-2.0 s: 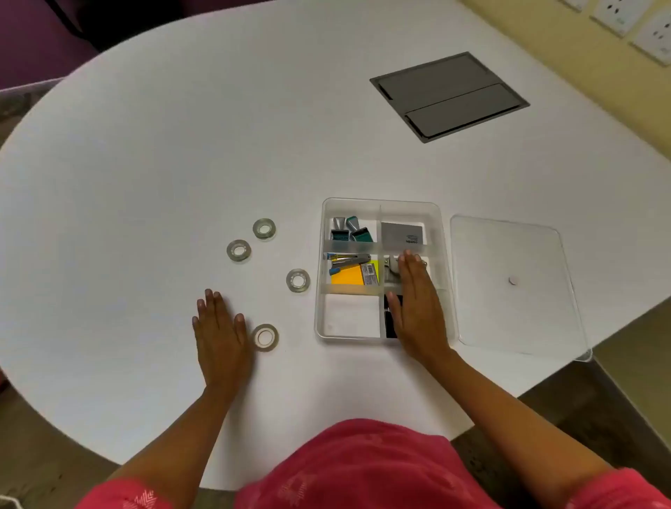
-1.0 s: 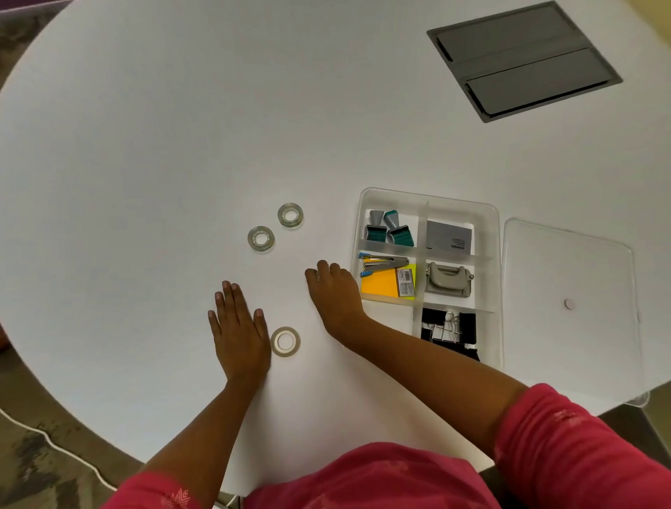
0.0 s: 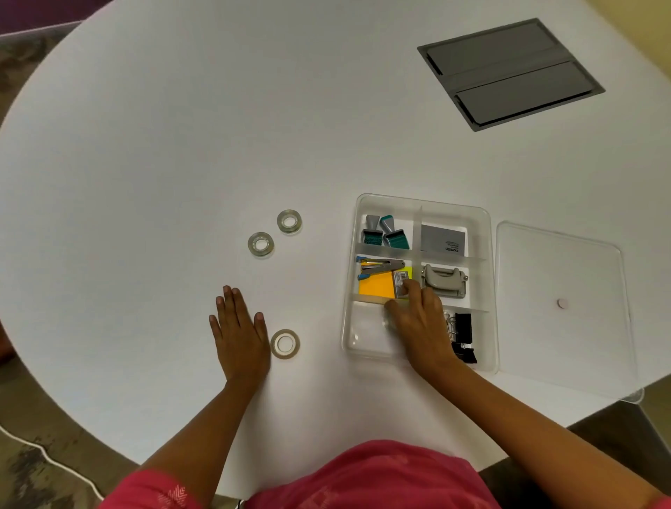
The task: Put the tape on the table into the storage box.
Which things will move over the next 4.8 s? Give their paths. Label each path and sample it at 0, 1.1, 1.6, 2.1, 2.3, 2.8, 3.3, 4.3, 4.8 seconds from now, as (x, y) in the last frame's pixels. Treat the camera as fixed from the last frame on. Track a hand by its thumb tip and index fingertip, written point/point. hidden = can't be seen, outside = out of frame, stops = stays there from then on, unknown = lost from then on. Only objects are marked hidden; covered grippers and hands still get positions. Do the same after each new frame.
tan tape roll: (284, 343) (317, 314) (380, 326) stops
clear greenish tape roll: (260, 244) (260, 244) (260, 244) (270, 244) (273, 244) (391, 318) (381, 317) (363, 315) (363, 315)
clear greenish tape roll: (289, 221) (289, 221) (289, 221) (289, 221) (289, 221) (289, 221) (289, 221) (313, 229) (387, 330)
left hand: (255, 317)/(232, 294) (255, 317)/(233, 293) (259, 290)/(236, 272) (269, 256)/(262, 238) (277, 252)/(268, 241) (401, 332)/(400, 297) (387, 329)/(384, 302) (321, 238)/(313, 215) (394, 342)/(392, 310)
right hand: (406, 336)/(398, 312) (321, 339)/(318, 300) (373, 334)/(384, 310) (432, 310)/(435, 293) (476, 313)/(486, 285) (485, 326)/(504, 303) (476, 323)/(492, 312) stops

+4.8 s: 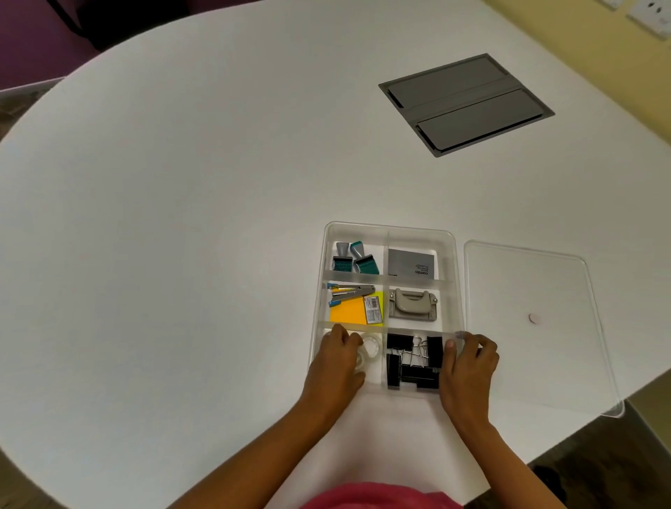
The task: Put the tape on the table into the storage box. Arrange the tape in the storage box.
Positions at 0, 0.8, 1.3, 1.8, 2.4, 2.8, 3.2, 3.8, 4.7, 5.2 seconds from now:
tan tape roll: (346, 357) (346, 357) (346, 357) (346, 357) (346, 357) (346, 357) (346, 357) (346, 357) (344, 370) hidden
clear greenish tape roll: (333, 345) (333, 345) (333, 345) (333, 345) (333, 345) (333, 345) (333, 345) (333, 345) (341, 358) (340, 354)
clear greenish tape roll: (358, 359) (354, 369) (352, 367) (367, 349) (358, 352) (365, 346) (362, 345) (367, 344) hidden hidden
left hand: (365, 370)/(362, 337) (313, 328)/(301, 310) (318, 334)/(314, 341) stops
right hand: (451, 344)/(459, 335) (427, 349)/(426, 338) (364, 377)/(372, 362) (382, 356)/(391, 352) (370, 365)/(378, 358) (379, 355)/(386, 342) (374, 376)/(377, 367) (378, 370)/(381, 354) (356, 362)/(355, 358) (354, 360)/(353, 356)

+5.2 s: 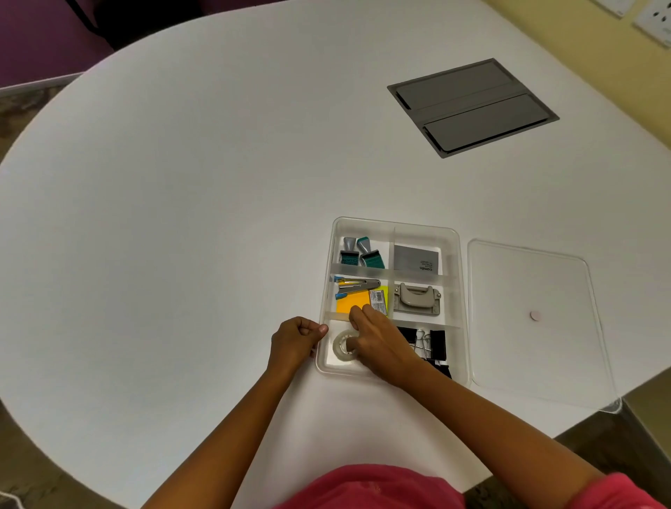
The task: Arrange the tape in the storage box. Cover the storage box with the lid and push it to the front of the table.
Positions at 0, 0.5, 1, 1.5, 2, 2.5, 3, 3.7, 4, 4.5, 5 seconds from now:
left hand: (323, 324)/(318, 329) (323, 323)/(317, 329) (323, 323)/(317, 330) (323, 322)/(317, 330) (324, 324)/(318, 329) (324, 323)/(318, 330) (323, 323)/(317, 329) (324, 324)/(318, 330) (324, 323)/(318, 330) (323, 344)/(319, 355) (323, 346)/(319, 358)
right hand: (359, 350)/(358, 346) (349, 360)/(358, 340) (350, 354)/(360, 348) (356, 360)/(361, 339) (375, 370)/(387, 353) (374, 369)/(383, 342) (355, 355)/(358, 343) (370, 357)/(378, 336) (434, 369)/(439, 350) (482, 385)/(492, 381) (491, 394)/(490, 388)

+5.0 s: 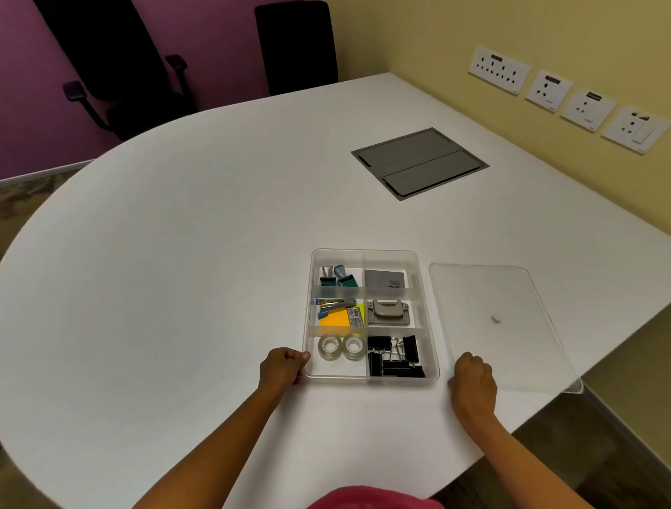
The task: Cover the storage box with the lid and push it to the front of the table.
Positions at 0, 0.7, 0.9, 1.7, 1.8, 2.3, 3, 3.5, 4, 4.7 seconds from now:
clear plastic lid: (496, 319) (487, 275) (453, 238) (376, 312) (375, 311) (370, 306) (368, 306) (367, 306) (367, 312) (367, 315)
left hand: (308, 353)/(305, 363) (308, 353)/(306, 365) (307, 353)/(306, 366) (300, 360)/(307, 376) (308, 365)/(307, 374) (305, 366)/(308, 375) (299, 362)/(306, 372) (309, 325)/(303, 327) (318, 252)/(311, 254) (319, 251)/(313, 257)
right hand: (460, 385)/(459, 378) (526, 311)/(528, 294) (512, 310)/(518, 295) (442, 373)/(442, 371) (443, 366)/(444, 365) (435, 363)/(440, 366) (434, 368)/(434, 375) (418, 316)/(431, 324) (407, 252)/(413, 254) (405, 252)/(414, 257)

